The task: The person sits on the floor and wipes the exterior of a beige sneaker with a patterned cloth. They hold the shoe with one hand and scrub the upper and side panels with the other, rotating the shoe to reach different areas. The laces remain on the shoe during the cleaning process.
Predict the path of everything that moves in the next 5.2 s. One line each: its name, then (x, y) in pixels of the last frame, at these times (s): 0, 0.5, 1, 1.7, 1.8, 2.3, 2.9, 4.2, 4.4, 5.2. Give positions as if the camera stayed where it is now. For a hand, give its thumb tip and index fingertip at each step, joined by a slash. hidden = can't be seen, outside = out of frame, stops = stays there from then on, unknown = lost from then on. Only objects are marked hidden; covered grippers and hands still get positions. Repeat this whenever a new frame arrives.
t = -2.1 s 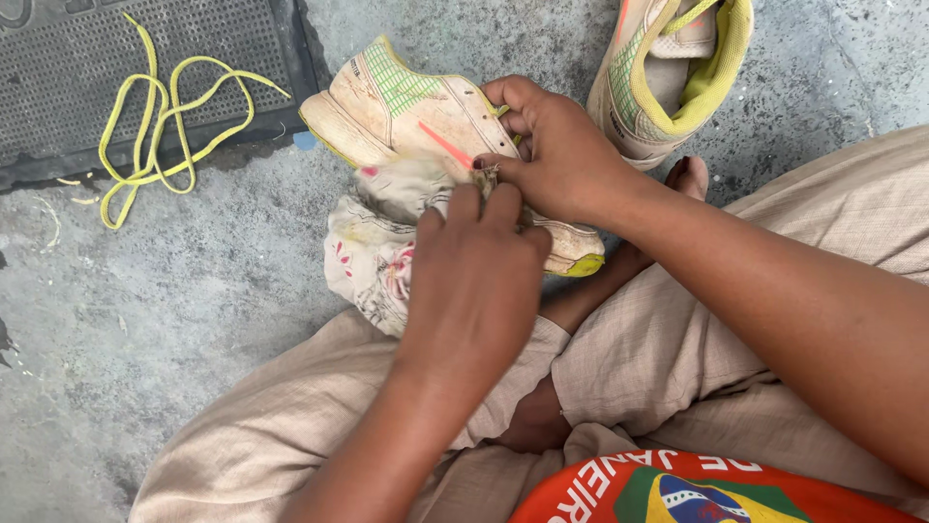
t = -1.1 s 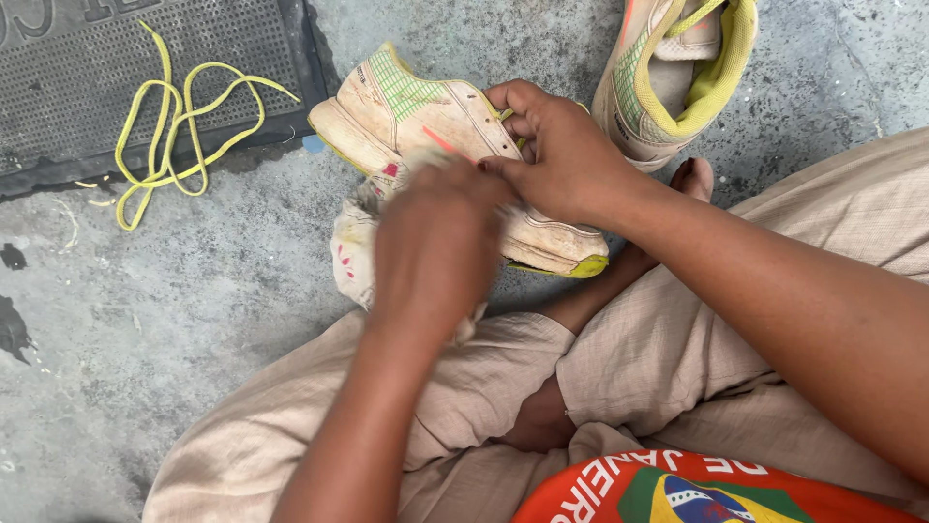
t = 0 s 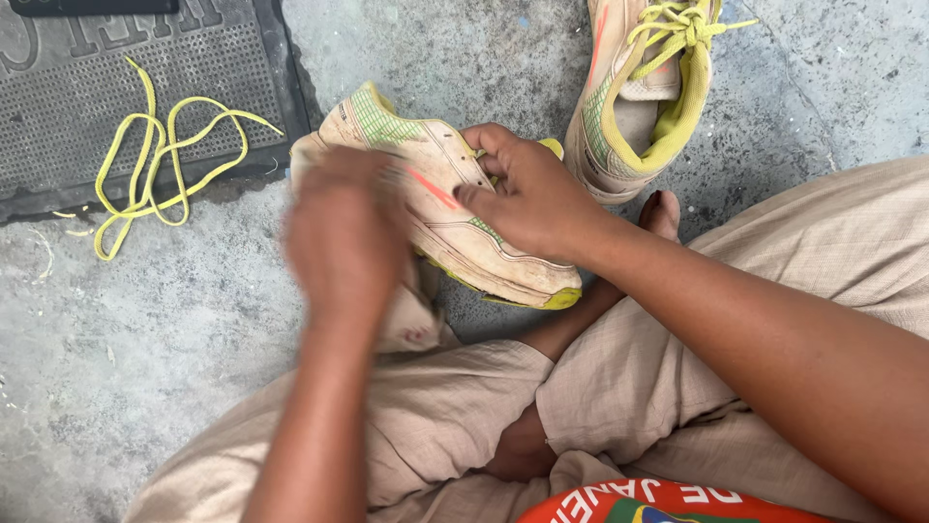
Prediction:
unlaced beige sneaker with yellow trim: (443, 203) (452, 196) (467, 203) (465, 205) (475, 205) (456, 209) (478, 209) (480, 214) (451, 217) (451, 213)
white patterned cloth: (398, 276) (334, 250) (334, 251) (334, 252) (337, 253) (408, 271) (339, 252) (341, 248) (398, 269) (407, 275)
left hand: (398, 193)/(399, 164) (424, 196)/(426, 171) (417, 197)/(423, 168) (422, 175)/(423, 147) (437, 189)/(445, 162) (413, 164)/(410, 142) (440, 180)/(444, 151) (445, 194)/(446, 170) (392, 162)/(379, 141) (399, 165)/(388, 144)
right hand: (460, 192)/(449, 151) (455, 209)/(448, 142) (458, 223)/(481, 156) (459, 224)/(484, 154) (461, 225)/(486, 158) (454, 238)/(485, 176) (456, 237)/(475, 169) (462, 243)/(473, 172) stops

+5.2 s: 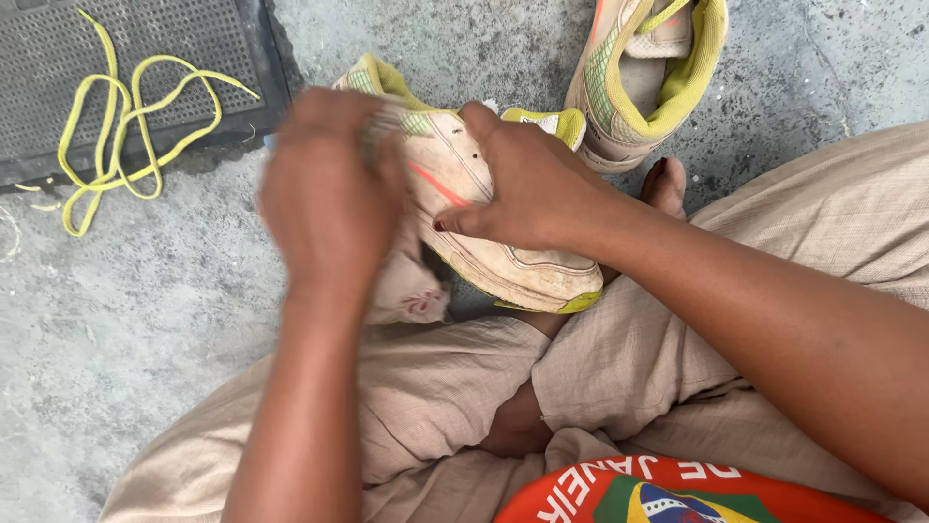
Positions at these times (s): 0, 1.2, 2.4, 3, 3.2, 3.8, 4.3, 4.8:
unlaced beige sneaker with yellow trim: (447, 192) (531, 163) (644, 193) (700, 177) (708, 178) (683, 204) (686, 194) (687, 197)
white patterned cloth: (401, 259) (501, 217) (630, 247) (666, 234) (706, 239) (643, 225) (655, 223) (648, 199)
left hand: (390, 139)/(378, 115) (495, 124)/(476, 94) (653, 169)/(649, 125) (686, 133)/(689, 83) (732, 136)/(750, 88) (692, 127)/(703, 84) (706, 114)/(726, 70) (717, 138)/(735, 101)
right hand: (453, 226)/(476, 147) (513, 197)/(525, 99) (638, 167)/(615, 123) (703, 187)/(715, 106) (707, 159)/(704, 103) (693, 189)/(669, 142) (692, 174)/(674, 119) (685, 182)/(675, 122)

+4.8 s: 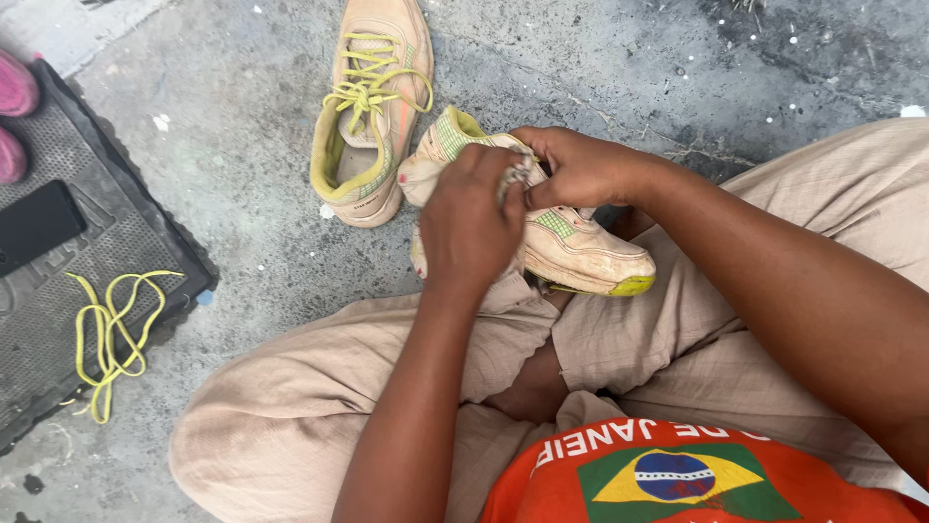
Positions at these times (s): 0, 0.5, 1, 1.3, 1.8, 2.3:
white patterned cloth: (472, 232) (485, 249) (476, 243) (500, 251) (469, 242) (486, 242)
left hand: (495, 176)/(487, 151) (473, 162)/(462, 140) (459, 156)/(446, 134) (489, 166)/(479, 144) (459, 152)/(446, 134) (498, 156)/(491, 139)
right hand: (518, 209)/(499, 174) (518, 207)/(507, 164) (524, 211)/(512, 160) (526, 214)/(514, 161) (517, 218)/(508, 165) (520, 217)/(502, 168)

